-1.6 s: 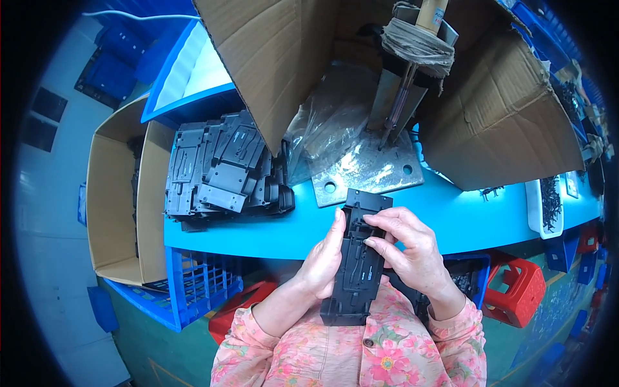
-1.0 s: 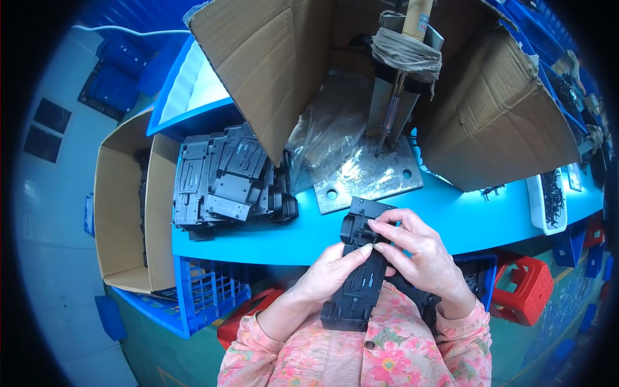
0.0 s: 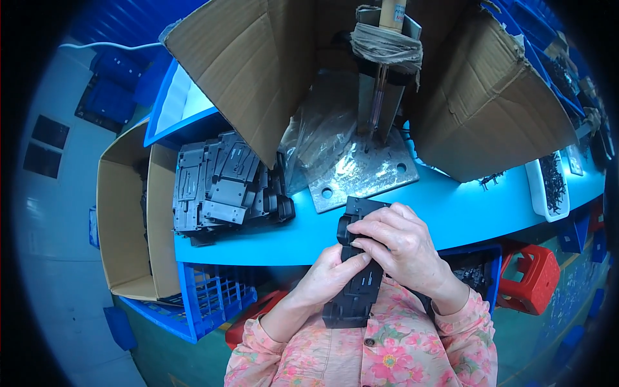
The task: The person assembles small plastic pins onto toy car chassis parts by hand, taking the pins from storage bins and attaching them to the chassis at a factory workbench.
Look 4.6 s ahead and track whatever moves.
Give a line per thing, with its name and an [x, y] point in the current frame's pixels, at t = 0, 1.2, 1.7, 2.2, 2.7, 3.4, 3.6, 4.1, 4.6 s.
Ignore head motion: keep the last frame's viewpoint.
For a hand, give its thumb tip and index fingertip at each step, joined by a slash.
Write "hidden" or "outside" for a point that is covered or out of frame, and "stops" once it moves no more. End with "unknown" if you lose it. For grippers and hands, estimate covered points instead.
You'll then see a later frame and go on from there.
left hand: [368, 253]/[372, 254] [361, 250]/[375, 245] [361, 248]/[374, 246] [359, 249]/[371, 246] [359, 250]/[373, 247] [359, 256]/[368, 247] [359, 257]/[367, 244] [360, 260]/[360, 251] [361, 261]/[361, 255]
right hand: [365, 244]/[361, 229] [377, 246]/[373, 229] [374, 244]/[371, 228] [373, 245]/[368, 228] [373, 246]/[368, 232] [375, 250]/[370, 231] stops

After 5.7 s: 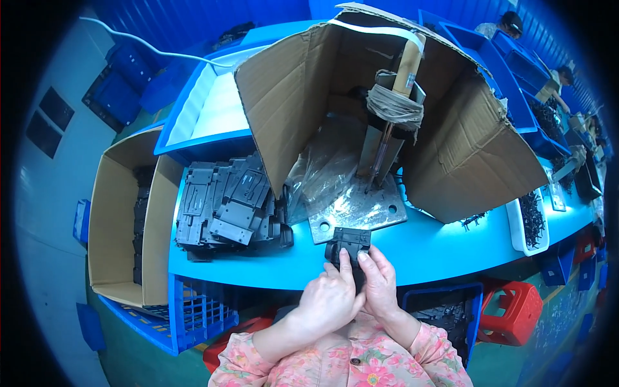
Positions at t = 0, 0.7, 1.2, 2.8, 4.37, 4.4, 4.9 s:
black plastic toy car chassis: [348, 274] [357, 293] [356, 298] stops
left hand: [360, 290]/[338, 253] [338, 261]/[345, 249] [337, 263]/[350, 260] [335, 271]/[347, 262] stops
right hand: [362, 255]/[353, 243] [380, 259]/[362, 250] [378, 263]/[364, 256] [375, 270]/[362, 261] [382, 271]/[365, 266] stops

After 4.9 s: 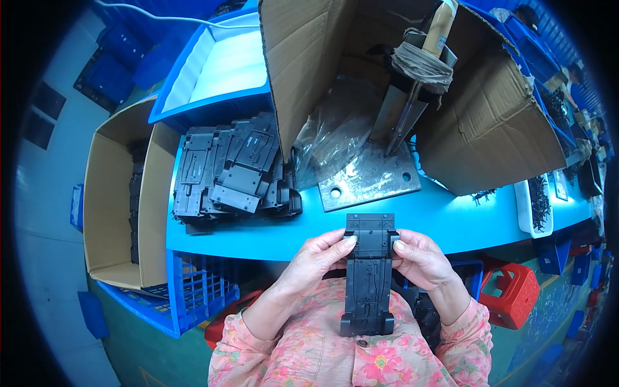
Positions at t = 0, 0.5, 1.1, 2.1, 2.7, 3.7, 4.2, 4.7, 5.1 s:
black plastic toy car chassis: [368, 275] [372, 268] [379, 235] [385, 216] [384, 216] [383, 218] [383, 218] [381, 219] [363, 215]
left hand: [351, 240]/[363, 230] [353, 232]/[365, 225] [363, 192]/[373, 192] [374, 173]/[382, 174] [374, 172]/[383, 174] [373, 173]/[380, 174] [372, 172]/[381, 174] [368, 174]/[378, 177] [347, 169]/[358, 171]
right hand: [398, 243]/[380, 237] [401, 234]/[381, 229] [408, 204]/[390, 202] [419, 190]/[403, 183] [420, 191]/[403, 182] [418, 192]/[403, 183] [420, 192]/[405, 185] [411, 190]/[397, 185] [396, 183]/[379, 180]

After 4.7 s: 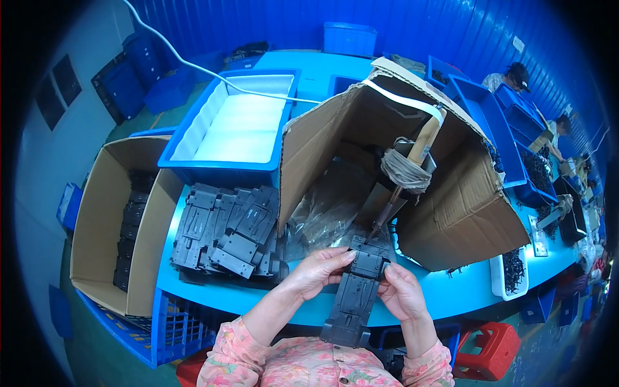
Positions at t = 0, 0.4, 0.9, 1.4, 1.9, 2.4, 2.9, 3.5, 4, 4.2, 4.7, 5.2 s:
black plastic toy car chassis: [359, 291] [343, 287] [342, 286] [342, 286] [342, 287] [342, 287] [353, 283] [367, 279] [347, 324] [357, 322] [367, 298] [370, 282]
left hand: [351, 253]/[360, 255] [333, 247]/[343, 249] [330, 248]/[340, 247] [331, 248]/[341, 247] [330, 248]/[341, 247] [331, 249]/[341, 246] [343, 243]/[353, 248] [358, 239]/[364, 246] [334, 298]/[336, 290] [345, 301]/[348, 292] [338, 284]/[342, 279] [336, 279]/[339, 275]
right hand: [388, 268]/[375, 263] [375, 262]/[361, 258] [373, 260]/[360, 258] unknown

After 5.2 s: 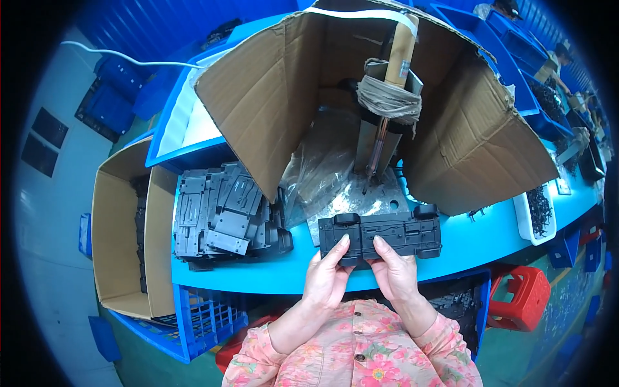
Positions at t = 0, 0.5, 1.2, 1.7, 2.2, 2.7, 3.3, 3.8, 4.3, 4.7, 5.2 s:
black plastic toy car chassis: [380, 237] [381, 235] [378, 235] [375, 235] [376, 238] [377, 235] [383, 212] stops
right hand: [381, 240]/[383, 223] [383, 239]/[384, 219] [381, 242]/[377, 226] [380, 244]/[375, 230] [382, 246]/[375, 237] [383, 244]/[377, 234] [388, 220]/[383, 212] [390, 216]/[385, 206] stops

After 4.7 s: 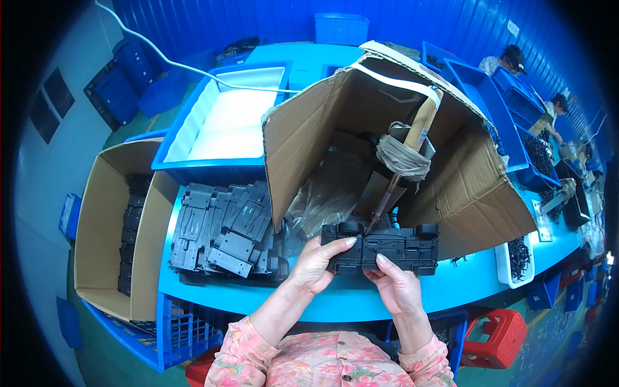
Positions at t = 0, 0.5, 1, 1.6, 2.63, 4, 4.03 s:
left hand: [351, 239]/[351, 234] [350, 239]/[350, 233] [351, 242]/[350, 234] [347, 235]/[345, 229] [349, 225]/[347, 219] stops

